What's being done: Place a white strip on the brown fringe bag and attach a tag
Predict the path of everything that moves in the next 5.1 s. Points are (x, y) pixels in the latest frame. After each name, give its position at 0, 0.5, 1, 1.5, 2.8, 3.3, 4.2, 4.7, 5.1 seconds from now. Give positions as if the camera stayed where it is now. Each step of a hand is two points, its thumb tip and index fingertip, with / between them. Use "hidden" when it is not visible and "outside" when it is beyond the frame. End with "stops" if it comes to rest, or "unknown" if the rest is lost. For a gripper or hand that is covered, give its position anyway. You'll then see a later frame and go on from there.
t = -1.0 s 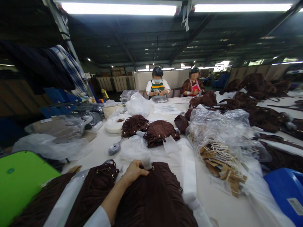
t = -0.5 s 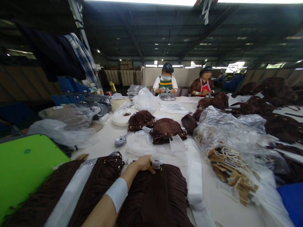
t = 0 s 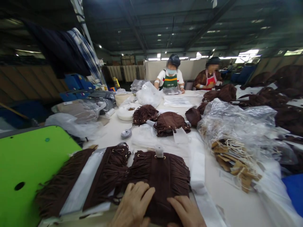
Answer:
brown fringe bag: (160, 184) (159, 186) (157, 187) (153, 184) (151, 183) (151, 183) (153, 184) (153, 181) (154, 177)
left hand: (140, 217)/(154, 191) (141, 202)/(150, 190) (151, 208)/(152, 198) (134, 193)/(134, 185) (145, 195)/(142, 184) (144, 192)/(144, 188) (136, 181)/(141, 166) (136, 180)/(139, 180) (137, 182)/(140, 185)

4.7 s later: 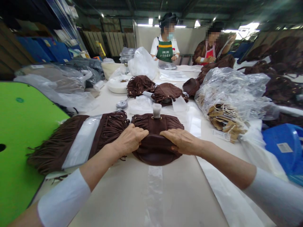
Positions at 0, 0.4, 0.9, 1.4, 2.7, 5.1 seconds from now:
left hand: (139, 140)/(143, 139) (140, 141)/(143, 144) (139, 148)/(144, 146) (136, 149)/(144, 145) (164, 152)/(162, 137) unknown
right hand: (174, 146)/(162, 138) (175, 144)/(165, 142) (178, 148)/(166, 144) (180, 148)/(168, 144) (196, 151)/(182, 137) unknown

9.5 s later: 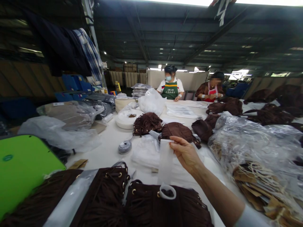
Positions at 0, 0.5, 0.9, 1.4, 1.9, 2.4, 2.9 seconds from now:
translucent white strip: (165, 165) outside outside outside outside outside outside
right hand: (171, 144)/(171, 138) outside unknown

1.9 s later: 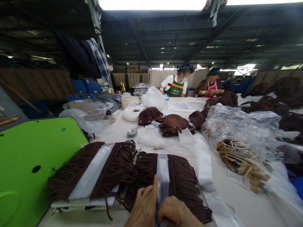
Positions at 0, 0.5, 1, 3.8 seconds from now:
translucent white strip: (163, 178) (163, 182) (163, 183) (162, 192)
left hand: (151, 206)/(154, 181) (151, 221)/(167, 205) (156, 226)/(167, 213) outside
right hand: (162, 218)/(160, 226) outside outside unknown

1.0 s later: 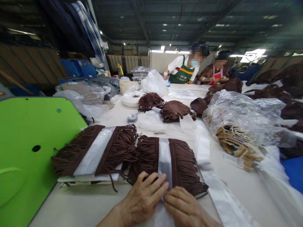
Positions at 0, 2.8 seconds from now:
translucent white strip: (165, 163) (163, 169)
left hand: (158, 196)/(168, 187) (159, 211)/(167, 204)

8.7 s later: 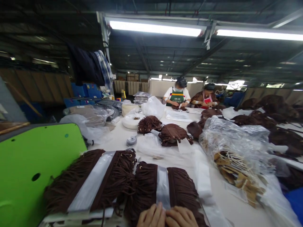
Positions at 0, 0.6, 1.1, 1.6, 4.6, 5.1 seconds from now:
brown fringe bag: (163, 194) (165, 201) (164, 200) (164, 206) hidden (172, 188)
translucent white strip: (163, 187) (168, 194) stops
brown paper tag with string: hidden hidden hidden hidden (234, 191) (208, 192)
left hand: (160, 217)/(166, 208) (164, 204)/(160, 183) (152, 184)/(151, 176) (146, 182)/(148, 173) unknown
right hand: (167, 220)/(164, 216) (172, 198)/(171, 185) (181, 189)/(181, 180) (195, 191)/(190, 181) (233, 188)/(221, 180) (208, 189)/(200, 180)

